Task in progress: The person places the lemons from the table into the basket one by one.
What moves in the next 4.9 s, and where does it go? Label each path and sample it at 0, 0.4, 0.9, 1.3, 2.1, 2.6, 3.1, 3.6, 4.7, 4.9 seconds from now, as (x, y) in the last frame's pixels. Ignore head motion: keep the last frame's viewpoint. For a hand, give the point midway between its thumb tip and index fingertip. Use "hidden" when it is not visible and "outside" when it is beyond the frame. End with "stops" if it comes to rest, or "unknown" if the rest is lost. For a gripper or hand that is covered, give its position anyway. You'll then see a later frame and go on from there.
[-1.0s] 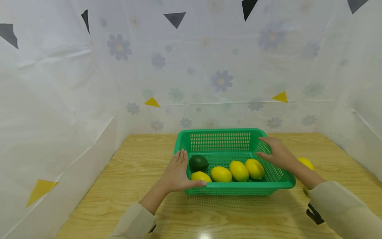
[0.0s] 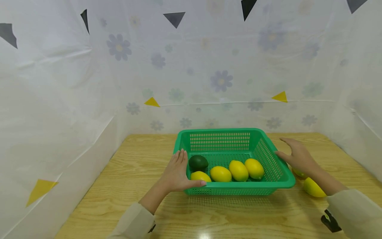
yellow lemon: (301, 170) (301, 170) (301, 170) (301, 170) (301, 166) (301, 166) (301, 165) (298, 164) (295, 160) (295, 159)
right hand: (279, 146) (286, 147) (296, 151) (300, 156) (300, 162) (300, 163) (301, 163) (298, 163) (295, 160) (295, 159)

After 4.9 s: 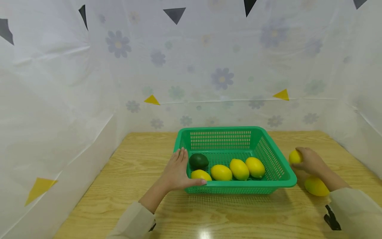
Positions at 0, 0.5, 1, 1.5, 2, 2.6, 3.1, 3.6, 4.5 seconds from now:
yellow lemon: (297, 158) (299, 153) (298, 148) (296, 143) (292, 139) (288, 136) (279, 136) (271, 137) (264, 143)
right hand: (297, 157) (299, 153) (297, 148) (293, 142) (290, 139) (285, 136) (277, 135) (270, 137) (262, 142)

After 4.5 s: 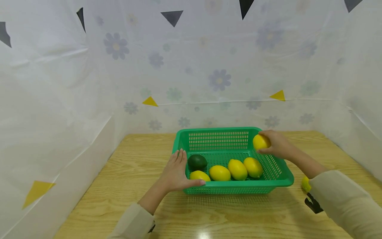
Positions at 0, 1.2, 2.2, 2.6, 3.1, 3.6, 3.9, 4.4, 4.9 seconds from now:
yellow lemon: (261, 143) (254, 149) (246, 151) stops
right hand: (260, 143) (253, 149) (252, 149) (252, 149) (254, 145) (262, 143) (268, 143) (277, 144) (284, 146)

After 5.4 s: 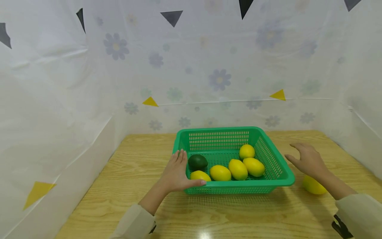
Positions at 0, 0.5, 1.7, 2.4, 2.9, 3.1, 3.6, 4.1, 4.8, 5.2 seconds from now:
yellow lemon: (314, 185) (314, 185) (314, 185) (314, 185) (314, 183) (313, 183) (313, 181) (309, 171) (307, 160) (306, 155)
right hand: (289, 150) (292, 156) (302, 168) (309, 175) (312, 178) (312, 178) (311, 176) (307, 168) (306, 156) (303, 150)

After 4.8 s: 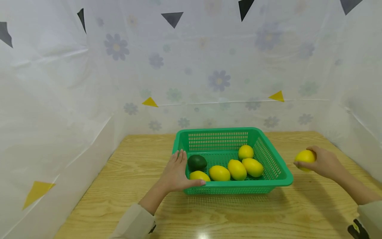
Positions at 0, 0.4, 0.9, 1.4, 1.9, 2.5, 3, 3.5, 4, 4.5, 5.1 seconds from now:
yellow lemon: (306, 160) (305, 155) (300, 150) (293, 143) (280, 142) (264, 148) (259, 155) (257, 162) (256, 169) (255, 174) (252, 176)
right hand: (304, 157) (301, 151) (298, 146) (290, 140) (277, 140) (261, 149) (255, 155) (254, 162) (254, 170) (253, 176) (250, 177)

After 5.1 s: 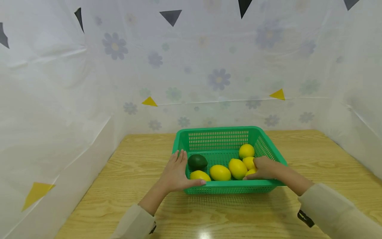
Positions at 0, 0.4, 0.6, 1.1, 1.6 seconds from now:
right hand: (251, 177) (251, 178) (251, 178) (254, 173) (257, 158)

